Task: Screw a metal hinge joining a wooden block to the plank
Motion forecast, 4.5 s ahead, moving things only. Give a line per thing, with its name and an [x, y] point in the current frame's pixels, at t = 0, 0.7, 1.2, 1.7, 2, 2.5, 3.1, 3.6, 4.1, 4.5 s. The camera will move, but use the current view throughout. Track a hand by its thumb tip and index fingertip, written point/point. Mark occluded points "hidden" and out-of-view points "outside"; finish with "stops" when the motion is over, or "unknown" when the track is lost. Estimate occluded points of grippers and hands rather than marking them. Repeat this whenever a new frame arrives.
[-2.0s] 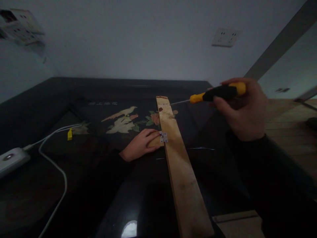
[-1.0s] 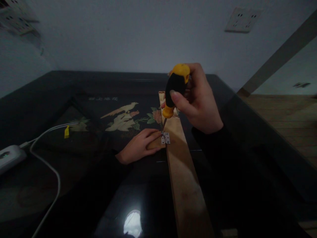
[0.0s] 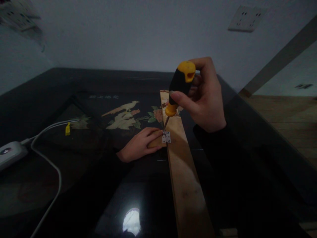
yellow and black screwdriver: [177, 90] [176, 91] [165, 102] [161, 93] [170, 93] [168, 93] [172, 92] [170, 95] [169, 95] [167, 95]
right hand: [169, 94]/[180, 72] [168, 98]/[178, 75] [147, 115]/[156, 86] [142, 101]/[146, 77] [163, 96]/[155, 75] [151, 96]/[159, 78] [162, 88]/[162, 76] [165, 96]/[154, 77] [163, 94]/[150, 74] [163, 90]/[147, 73]

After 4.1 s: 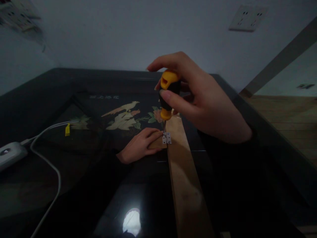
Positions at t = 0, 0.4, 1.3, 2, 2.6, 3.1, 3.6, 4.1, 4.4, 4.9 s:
right hand: [163, 95]/[149, 74] [162, 91]/[146, 74] [157, 91]/[145, 69] [155, 92]/[150, 82] [154, 98]/[154, 85] [162, 101]/[147, 82] [164, 97]/[152, 81] [162, 104]/[143, 78] [157, 98]/[151, 81] [157, 100]/[148, 80]

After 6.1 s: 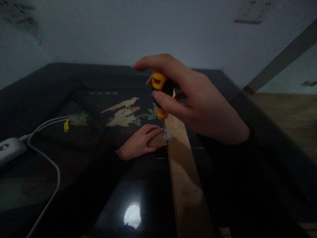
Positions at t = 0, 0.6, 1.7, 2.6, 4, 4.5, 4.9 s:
yellow and black screwdriver: [161, 97] [146, 97] [148, 103] [143, 109] [149, 100] [153, 97] [153, 102]
right hand: [157, 96]/[135, 67] [141, 92]/[113, 77] [130, 90]/[123, 87] [124, 98]/[108, 88] [130, 85]/[126, 80] [137, 83]/[134, 76] [133, 93]/[132, 86]

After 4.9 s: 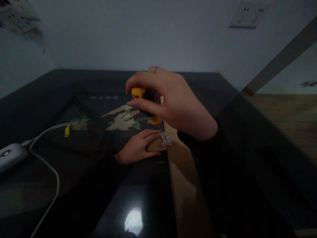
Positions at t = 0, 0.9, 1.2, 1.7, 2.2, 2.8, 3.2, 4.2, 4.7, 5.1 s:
yellow and black screwdriver: [149, 109] [148, 109] [149, 108] [149, 107] [149, 107] [146, 107] [147, 104] [228, 125] [222, 137] [221, 138]
left hand: [159, 152]/[162, 136] [159, 154]/[162, 135] [158, 153]/[163, 135] [159, 153]/[163, 136] [159, 153]/[164, 136] [159, 153]/[163, 136] [159, 153]/[163, 136] [157, 151]/[162, 144] [158, 165]/[158, 161] [158, 161]/[156, 162]
right hand: [130, 102]/[129, 94] [131, 100]/[127, 96] [125, 105]/[131, 94] [136, 111]/[129, 95] [138, 114]/[128, 93] [133, 114]/[130, 89] [133, 108]/[133, 84] [254, 115]/[248, 114] [246, 127]/[236, 128] [244, 128]/[235, 128]

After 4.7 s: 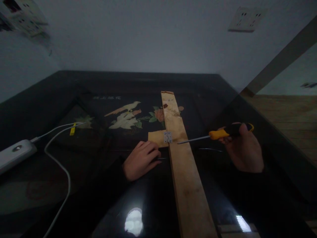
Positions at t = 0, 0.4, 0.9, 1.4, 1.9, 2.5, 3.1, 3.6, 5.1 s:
yellow and black screwdriver: [220, 134] [219, 135] [219, 136] [220, 136] [220, 136] [218, 137] [230, 115] [197, 103] [154, 103]
thin metal screw: [162, 157] [163, 157] [162, 139] [165, 137] [166, 137] [166, 138] [168, 139] [167, 139] [165, 139]
left hand: [160, 160]/[160, 157] [160, 157]/[158, 157] [160, 138]/[158, 137] [165, 137]/[165, 136] [166, 138]/[166, 138] [166, 140]/[166, 138] [166, 141]/[166, 138] [165, 141]/[166, 138] [166, 141]/[166, 135]
right hand: [242, 124]/[233, 125] [239, 125]/[232, 125] [242, 126]/[232, 127] [241, 125]/[232, 127] [240, 125]/[231, 126] [239, 126]/[231, 127] [255, 107]/[241, 103] [190, 103]/[189, 88] [129, 111]/[145, 91]

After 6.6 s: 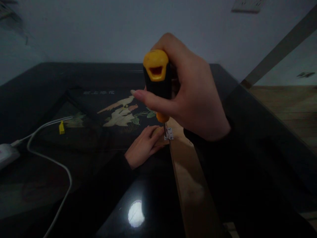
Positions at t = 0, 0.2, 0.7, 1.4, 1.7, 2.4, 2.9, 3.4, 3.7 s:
yellow and black screwdriver: [159, 89] [161, 89] [154, 98] [157, 96] [156, 97] [155, 104] [152, 109] [154, 111] [157, 105]
right hand: [132, 92]/[142, 71] [137, 93]/[144, 71] [134, 112]/[127, 74] [132, 95]/[130, 78] [136, 96]/[128, 74] [135, 97]/[124, 83] [136, 94]/[117, 80] [136, 98]/[119, 86] [140, 92]/[132, 82]

